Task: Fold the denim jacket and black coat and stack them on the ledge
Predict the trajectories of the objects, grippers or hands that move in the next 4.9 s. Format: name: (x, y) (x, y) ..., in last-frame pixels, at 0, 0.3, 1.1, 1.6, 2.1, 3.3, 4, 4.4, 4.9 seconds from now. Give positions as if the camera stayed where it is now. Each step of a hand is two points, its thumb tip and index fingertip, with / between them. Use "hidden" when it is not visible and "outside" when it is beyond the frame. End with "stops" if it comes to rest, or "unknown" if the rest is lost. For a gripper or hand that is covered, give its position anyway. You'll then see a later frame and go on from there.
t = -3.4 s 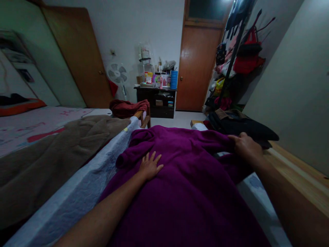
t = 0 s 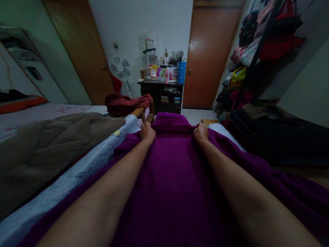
purple fleece top: (172, 189) (174, 188) (174, 189) (176, 189) (180, 197) (176, 232) (176, 224) (179, 220) (175, 213)
left hand: (151, 128)/(150, 125) (162, 142)/(156, 130) (160, 141)/(154, 136) (170, 161)/(165, 150) (169, 204)/(165, 181) unknown
right hand: (199, 128)/(197, 126) (191, 140)/(196, 132) (187, 139)/(195, 135) (186, 150)/(190, 145) (199, 180)/(205, 168) outside/(185, 217) stops

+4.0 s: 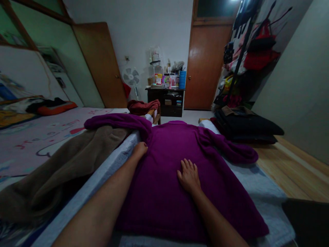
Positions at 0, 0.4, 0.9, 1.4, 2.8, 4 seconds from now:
left hand: (147, 147)/(146, 147) (149, 143)/(145, 143) (150, 142)/(151, 142) (162, 139)/(160, 136) (151, 182)/(157, 175) (168, 234)/(175, 223)

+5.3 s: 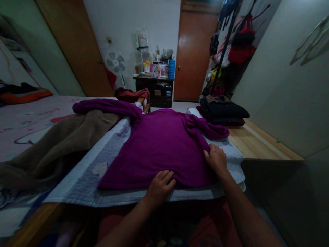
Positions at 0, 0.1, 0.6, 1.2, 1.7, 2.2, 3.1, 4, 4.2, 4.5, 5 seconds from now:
left hand: (171, 185)/(176, 182) (172, 184)/(176, 182) (162, 174)/(167, 173) (166, 191)/(174, 182) (125, 171)/(119, 157) (123, 173)/(120, 149) (102, 174)/(115, 156) (137, 165)/(132, 157) (152, 155)/(150, 148) (163, 157)/(161, 147) (150, 134)/(150, 131)
right hand: (206, 150)/(210, 146) (206, 150)/(211, 148) (211, 141)/(214, 141) (172, 162)/(171, 155) (167, 168)/(166, 160) (158, 187)/(158, 175) (158, 181)/(157, 169) (172, 162)/(174, 156) (170, 148)/(171, 146) (168, 147)/(171, 141) (166, 136)/(167, 132)

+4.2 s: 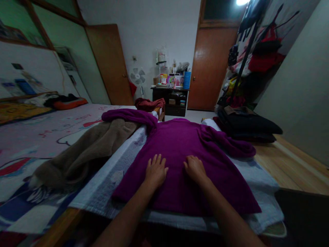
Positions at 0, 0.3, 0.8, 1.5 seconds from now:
left hand: (166, 168)/(164, 160) (177, 171)/(175, 160) (164, 144)/(165, 141) (165, 140)/(162, 136)
right hand: (185, 163)/(186, 160) (182, 161)/(186, 153) (180, 148)/(182, 143) (181, 149)/(183, 144)

